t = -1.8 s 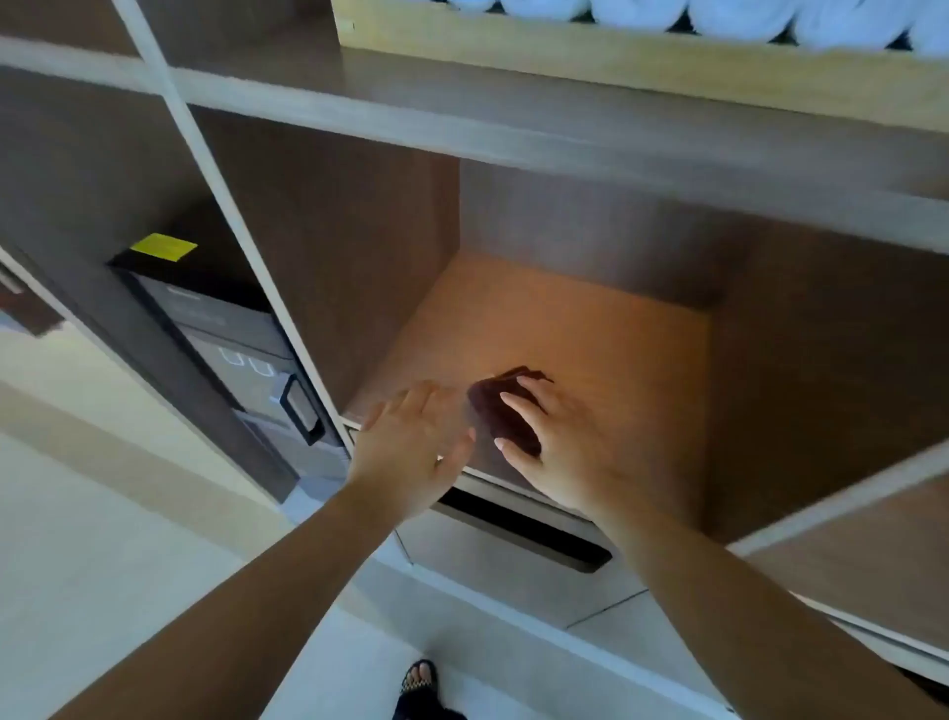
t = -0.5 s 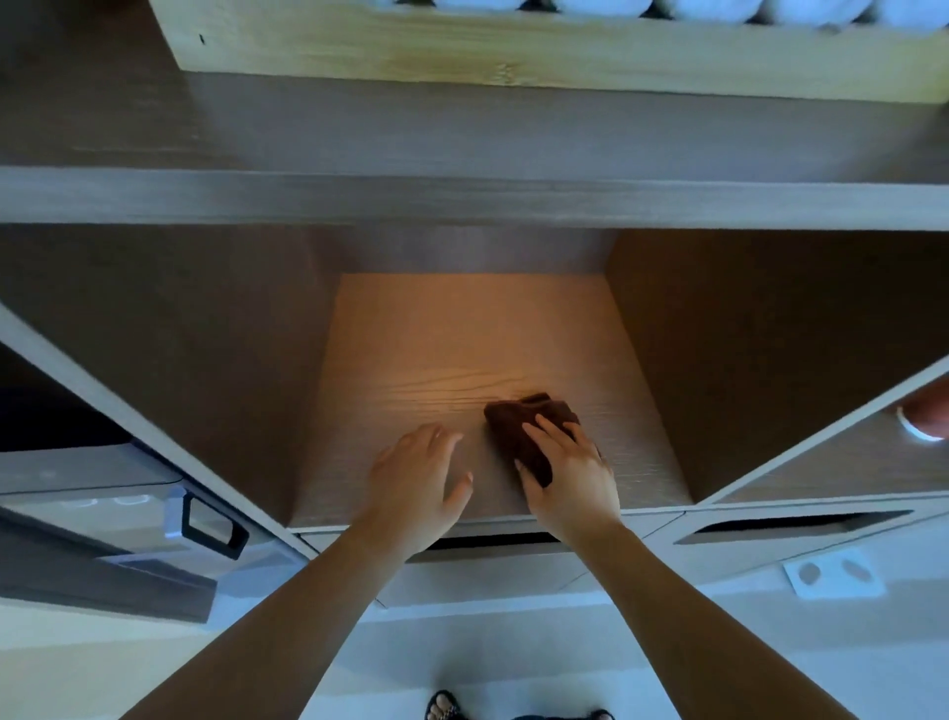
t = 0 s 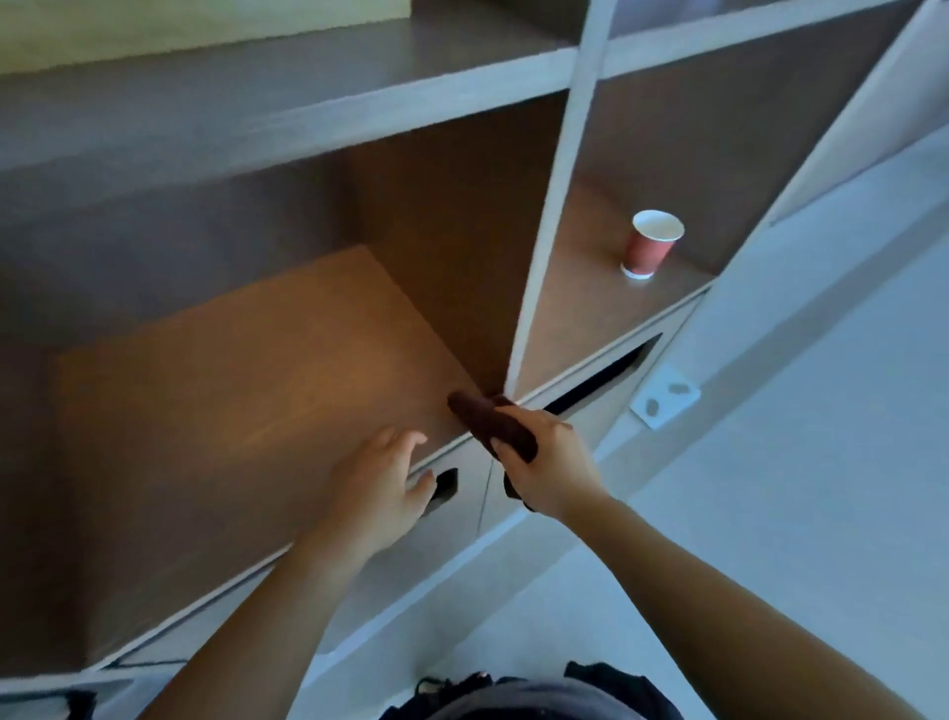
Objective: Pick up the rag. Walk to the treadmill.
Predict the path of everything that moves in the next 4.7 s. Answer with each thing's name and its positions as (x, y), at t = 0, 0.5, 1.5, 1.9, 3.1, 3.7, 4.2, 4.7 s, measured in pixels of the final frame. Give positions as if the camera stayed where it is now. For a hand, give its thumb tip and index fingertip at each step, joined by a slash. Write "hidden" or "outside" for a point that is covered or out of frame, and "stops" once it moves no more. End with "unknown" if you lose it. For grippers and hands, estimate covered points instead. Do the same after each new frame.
dark brown rag: (497, 435) outside outside outside outside outside outside outside
left hand: (436, 460)/(428, 426) (905, 522)/(888, 473) outside outside outside outside outside outside
right hand: (494, 444)/(485, 418) outside outside outside outside outside outside outside

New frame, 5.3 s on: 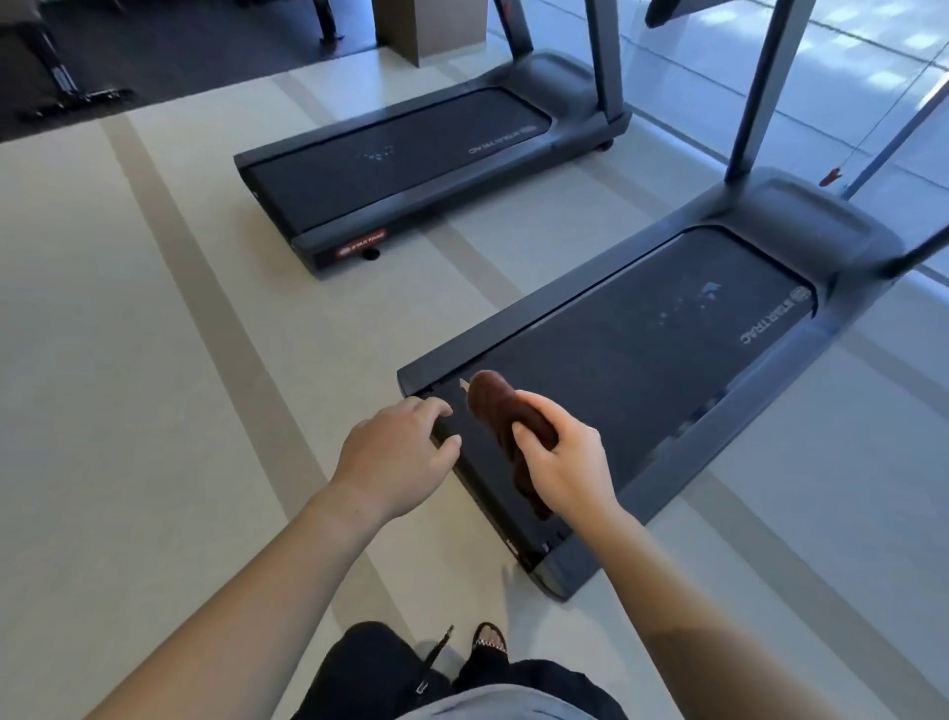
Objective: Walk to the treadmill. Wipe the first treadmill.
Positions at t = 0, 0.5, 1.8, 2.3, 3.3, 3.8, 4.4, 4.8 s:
dark brown rag: (512, 428) (386, 244) (516, 114) (569, 167) (601, 315) (614, 314) (670, 299) (683, 301)
left hand: (458, 427)/(454, 402) (347, 234)/(350, 227) (504, 93)/(518, 94) (565, 142)/(579, 148) (598, 300)/(606, 303) (621, 292)/(630, 295) (675, 280)/(683, 284) (681, 271)/(690, 274)
right hand: (517, 424)/(510, 387) (391, 240)/(385, 221) (518, 115)/(528, 104) (570, 168)/(584, 167) (591, 305)/(605, 310) (600, 306)/(617, 308) (664, 285)/(680, 295) (676, 288)/(695, 298)

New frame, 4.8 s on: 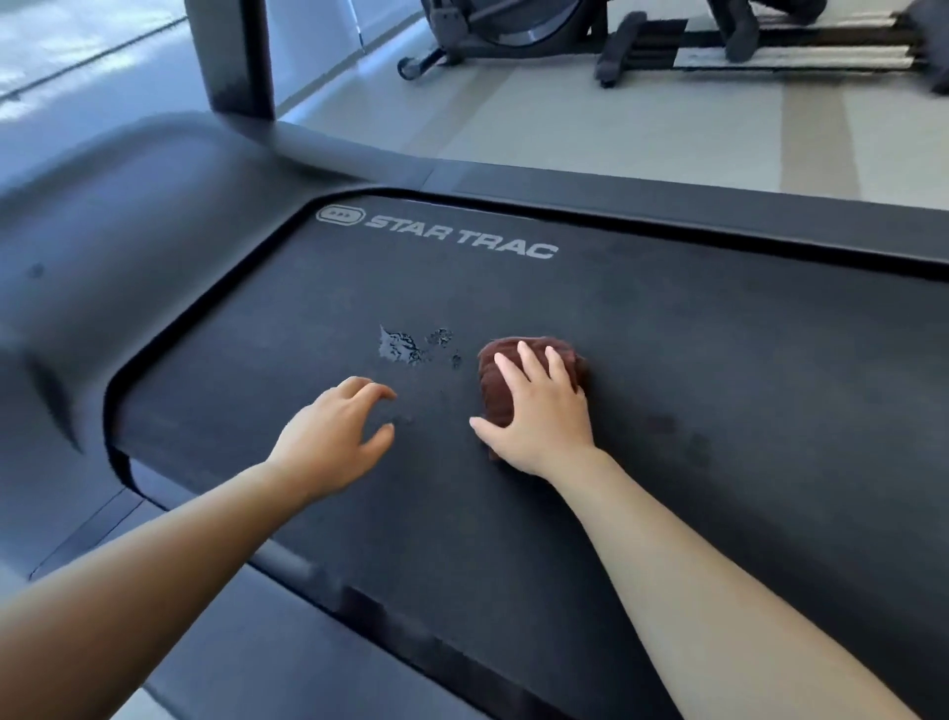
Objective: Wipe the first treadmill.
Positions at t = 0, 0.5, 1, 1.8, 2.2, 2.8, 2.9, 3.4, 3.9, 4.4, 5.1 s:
dark brown rag: (525, 380) (380, 382) (316, 366) (278, 333) (299, 288) (286, 258) (285, 256) (290, 242) (298, 239) (301, 236) (275, 339)
left hand: (391, 420)/(393, 391) (307, 419)/(306, 386) (248, 406)/(238, 370) (215, 373)/(209, 339) (216, 299)/(217, 273) (209, 286)/(214, 256) (210, 285)/(214, 256) (202, 278)/(215, 258) (204, 281)/(217, 262) (203, 280)/(219, 260) (178, 369)/(185, 345)
right hand: (471, 419)/(495, 354) (353, 438)/(355, 372) (293, 419)/(295, 366) (246, 363)/(255, 320) (263, 308)/(279, 272) (255, 278)/(270, 247) (251, 278)/(269, 246) (255, 261)/(276, 232) (264, 258)/(285, 229) (268, 258)/(287, 228) (239, 375)/(256, 331)

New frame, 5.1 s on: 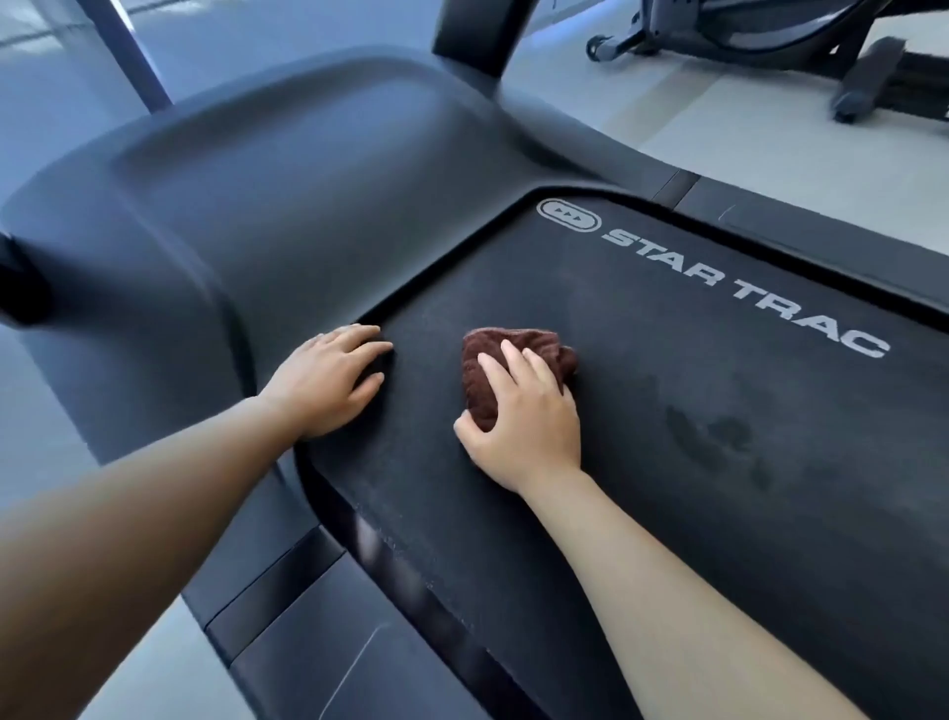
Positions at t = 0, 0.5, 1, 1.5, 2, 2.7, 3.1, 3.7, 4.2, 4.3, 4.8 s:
dark brown rag: (512, 376) (463, 331) (427, 365) (440, 301) (365, 410) (343, 412) (349, 417) (559, 607) (444, 503) (449, 525) (393, 472)
left hand: (380, 375)/(386, 343) (337, 379)/(342, 337) (336, 380)/(341, 344) (291, 362)/(300, 331) (265, 396)/(282, 373) (239, 429)/(261, 415) (236, 429)/(261, 415) (339, 460)/(364, 436) (345, 470)/(364, 448) (345, 470)/(363, 447) (255, 439)/(278, 422)
right hand: (463, 413)/(483, 356) (411, 354)/(440, 307) (381, 407)/(404, 350) (388, 318)/(421, 280) (321, 457)/(339, 393) (299, 460)/(316, 400) (308, 450)/(321, 382) (520, 683)/(518, 573) (403, 559)/(400, 492) (417, 590)/(411, 522) (355, 510)/(359, 457)

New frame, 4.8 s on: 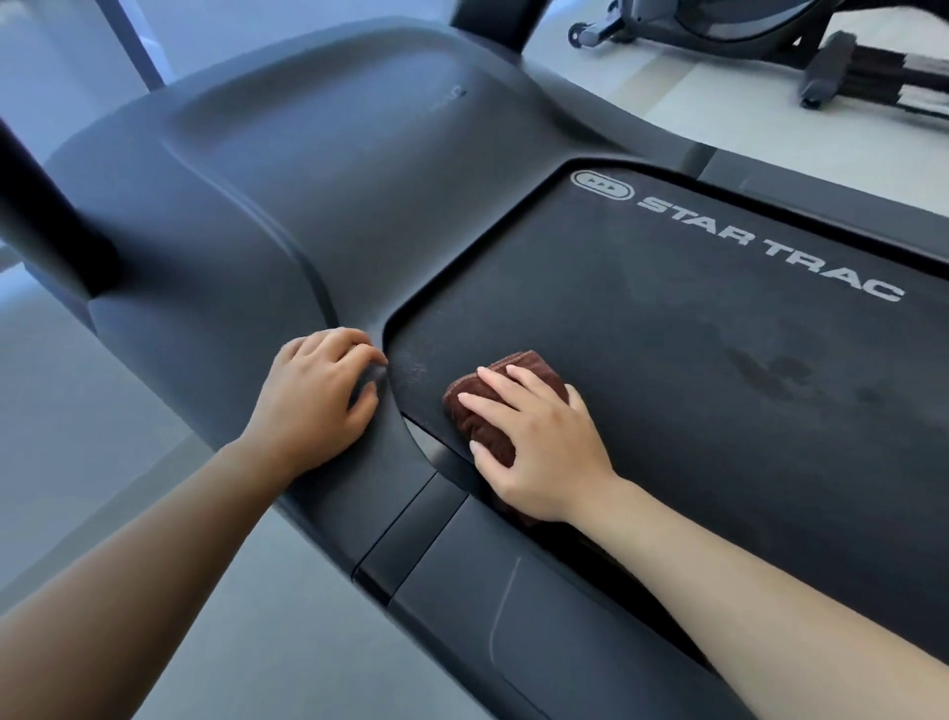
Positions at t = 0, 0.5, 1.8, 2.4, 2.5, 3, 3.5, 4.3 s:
dark brown rag: (503, 410) (459, 362) (683, 274) (647, 233) (641, 222) (648, 241) (641, 187) (724, 348)
left hand: (371, 383)/(376, 372) (359, 385)/(371, 372) (604, 287)/(604, 269) (579, 266)/(576, 247) (579, 266)/(576, 247) (576, 249)/(570, 230) (579, 245)/(576, 226) (601, 334)/(594, 300)
right hand: (475, 445)/(463, 399) (425, 393)/(421, 349) (650, 274)/(657, 249) (618, 224)/(622, 208) (611, 214)/(616, 201) (622, 228)/(626, 212) (613, 184)/(618, 171) (686, 343)/(694, 310)

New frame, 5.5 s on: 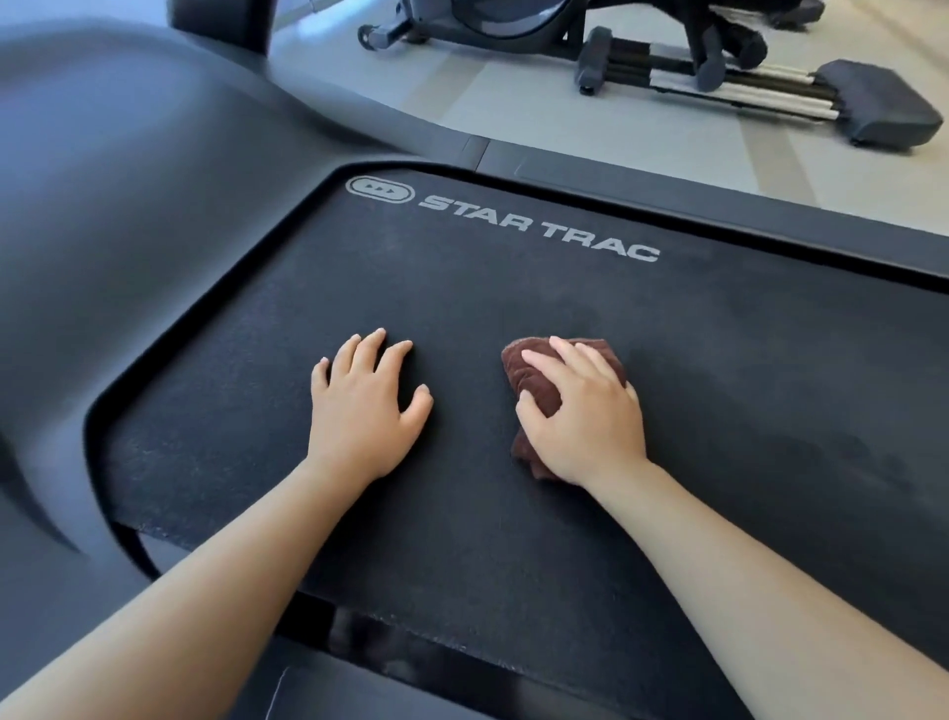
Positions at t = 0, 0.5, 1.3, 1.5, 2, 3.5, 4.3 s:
dark brown rag: (560, 392) (552, 337) (563, 264) (549, 225) (561, 252) (462, 205) (454, 245)
left hand: (420, 385)/(403, 342) (417, 385)/(409, 349) (476, 272)/(474, 252) (478, 272)/(480, 251) (477, 272)/(478, 251) (433, 267)/(413, 232) (380, 273)/(374, 240)
right hand: (524, 391)/(523, 353) (514, 337)/(523, 302) (534, 250)/(540, 231) (521, 210)/(524, 200) (532, 249)/(535, 228) (433, 199)/(436, 185) (425, 242)/(425, 221)

